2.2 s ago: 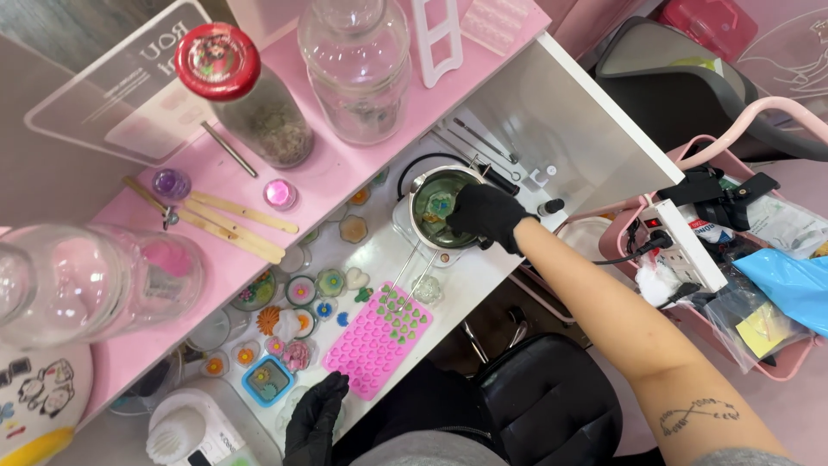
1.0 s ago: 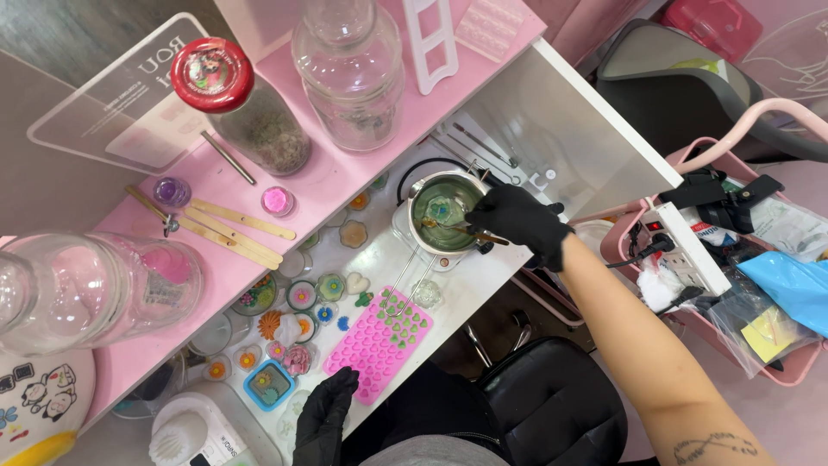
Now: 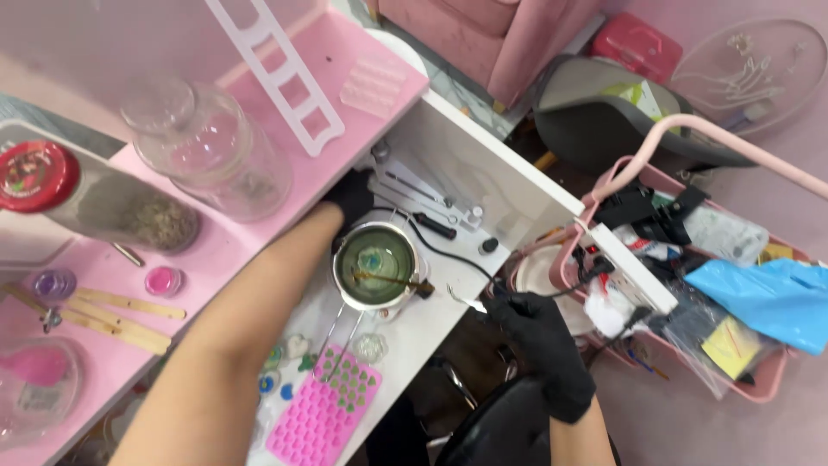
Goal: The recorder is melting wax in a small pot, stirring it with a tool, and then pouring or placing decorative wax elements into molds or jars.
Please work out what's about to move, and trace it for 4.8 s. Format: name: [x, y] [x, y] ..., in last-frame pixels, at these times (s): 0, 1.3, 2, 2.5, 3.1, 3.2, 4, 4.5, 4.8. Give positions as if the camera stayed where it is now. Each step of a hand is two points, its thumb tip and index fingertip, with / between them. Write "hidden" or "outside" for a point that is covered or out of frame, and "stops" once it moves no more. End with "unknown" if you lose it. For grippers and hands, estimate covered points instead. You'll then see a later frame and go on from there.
metal tweezers: [468, 302] outside outside outside [452, 269] hidden hidden hidden hidden
crumpled green-stained white tissue: hidden [342, 444] outside outside [322, 434] [325, 437] [367, 411] [393, 390] [437, 389]
left hand: [378, 166]/[375, 146] outside/[334, 460] outside outside/[333, 431] [323, 425]/[326, 418] [323, 428]/[327, 419] [362, 414]/[364, 399] [399, 392]/[388, 376] [379, 368]/[342, 332]
right hand: [495, 311]/[488, 312] outside outside outside [453, 278]/[455, 277] [447, 267]/[452, 262] [418, 281]/[425, 270] [395, 401]/[386, 381] [438, 394]/[432, 376]

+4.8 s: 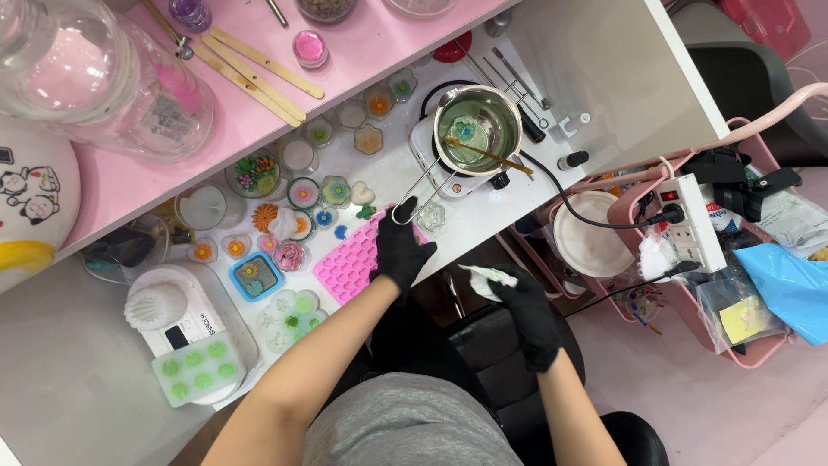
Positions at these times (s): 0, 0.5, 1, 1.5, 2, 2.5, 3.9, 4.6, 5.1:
crumpled green-stained white tissue: [489, 280] [510, 284] [430, 320] [326, 419] outside outside [311, 443] [324, 443] [440, 315]
small clear flower-shaped glass holder: [431, 216] [445, 259] [358, 372] [296, 438] [315, 451] [291, 453] outside [260, 453] [375, 344]
left hand: [435, 247]/[414, 200] [454, 282]/[445, 239] [348, 428]/[307, 376] outside/[207, 456] outside/[272, 436] outside/[281, 450] outside/[213, 457] outside/[254, 423] [389, 374]/[380, 326]
right hand: [491, 283]/[486, 268] [514, 293]/[512, 279] [448, 335]/[452, 307] [346, 452]/[338, 421] outside outside [304, 457]/[308, 409] [313, 455]/[311, 399] [432, 315]/[430, 307]

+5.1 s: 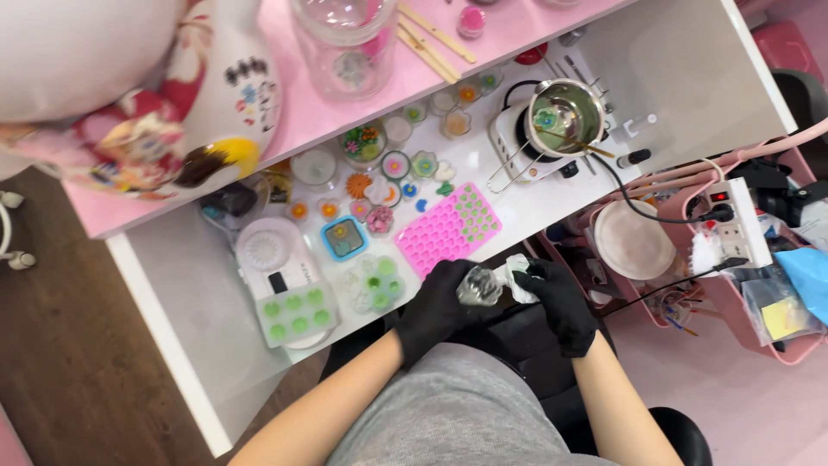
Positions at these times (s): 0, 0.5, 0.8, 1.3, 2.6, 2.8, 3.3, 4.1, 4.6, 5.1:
long gold spoon: [577, 142] [577, 142] [577, 142] [577, 142] [577, 142] [577, 142] [577, 142] [577, 142] [577, 142] [640, 111]
crumpled green-stained white tissue: [520, 278] [566, 280] [566, 252] [487, 294] [477, 215] [470, 213] [506, 208] [514, 146] [529, 140] [529, 140]
small clear flower-shaped glass holder: [480, 286] [516, 215] [550, 172] stops
left hand: [495, 311]/[483, 272] [516, 237]/[515, 202] [508, 236]/[496, 201] [482, 291]/[491, 271] [459, 227]/[461, 213] [458, 224]/[459, 211] [487, 213]/[480, 201] [491, 146]/[477, 124] [512, 175]/[512, 157] [509, 203]/[512, 188]
right hand: [515, 277]/[508, 272] [569, 283]/[561, 276] [565, 268]/[548, 244] [502, 312]/[509, 288] [678, 313]/[683, 297] [652, 286]/[651, 273] [581, 205]/[568, 199] [581, 147]/[585, 132] [581, 140]/[589, 122] [573, 94]/[572, 85]

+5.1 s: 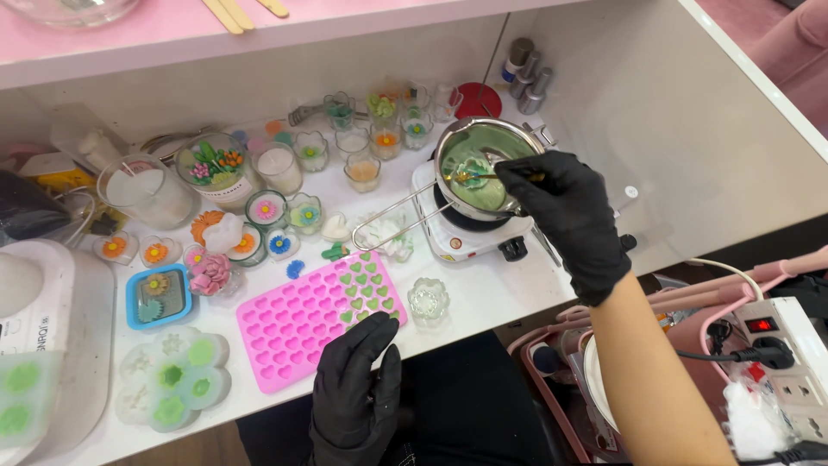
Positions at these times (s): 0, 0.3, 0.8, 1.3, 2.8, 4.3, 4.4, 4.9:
long gold spoon: [492, 176] [524, 177] [526, 200] [525, 192] [532, 205] [583, 235] [580, 232] [499, 310]
left hand: [391, 352]/[390, 325] [365, 335]/[355, 308] [421, 265]/[392, 214] [419, 258]/[403, 221] [416, 262]/[403, 223] [522, 268]/[532, 263] [525, 289]/[531, 275] [438, 337]/[396, 287]
right hand: [510, 178]/[510, 163] [541, 184]/[533, 168] [565, 215]/[554, 195] [542, 205]/[529, 189] [553, 209]/[544, 195] [593, 244]/[602, 229] [585, 238]/[587, 228] [517, 308]/[518, 307]

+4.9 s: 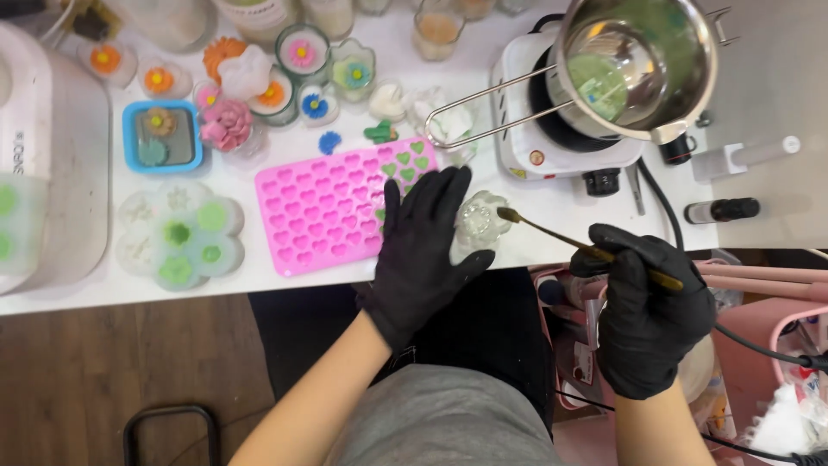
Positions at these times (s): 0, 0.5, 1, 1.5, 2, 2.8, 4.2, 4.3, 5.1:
long gold spoon: [589, 249] [543, 241] [525, 236] [525, 239] [518, 234] [525, 235] [524, 206] [527, 204] [520, 227]
left hand: [489, 249]/[461, 174] [505, 238]/[477, 178] [503, 236]/[474, 175] [497, 232]/[473, 174] [501, 231]/[472, 178] [505, 227]/[470, 177] [508, 225]/[470, 181] [506, 225]/[471, 181] [497, 230]/[472, 176]
right hand: [614, 254]/[609, 251] [567, 239]/[555, 234] [539, 240]/[550, 237] [547, 241]/[546, 242] [526, 230]/[529, 230] [541, 244]/[539, 236] [536, 202]/[540, 195] [539, 200]/[538, 193] [529, 215]/[522, 217]

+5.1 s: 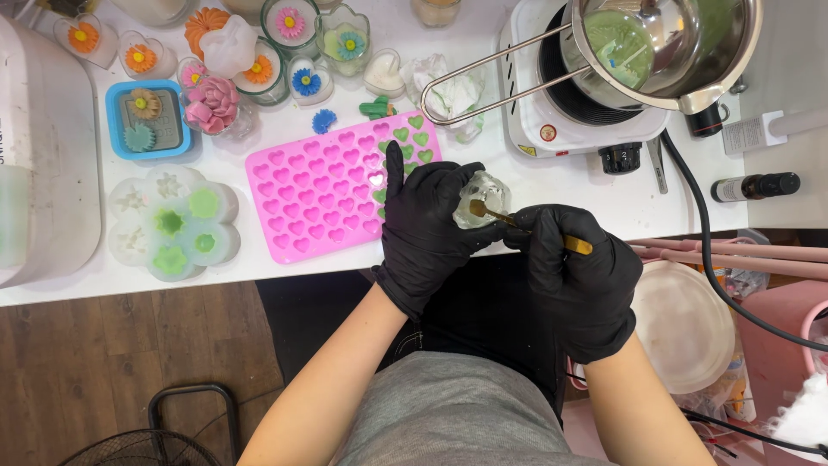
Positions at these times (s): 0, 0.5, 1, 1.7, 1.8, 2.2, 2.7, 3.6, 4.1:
long gold spoon: [529, 227] [545, 223] [549, 224] [533, 217] [539, 214] [541, 218] [547, 214] stops
right hand: [540, 214]/[532, 215] [564, 206]/[551, 214] [575, 209]/[554, 217] [543, 201]/[535, 206] [548, 195]/[543, 202] [562, 199]/[549, 207] [576, 198]/[556, 209] [575, 203]/[557, 208] [602, 196]/[577, 207]

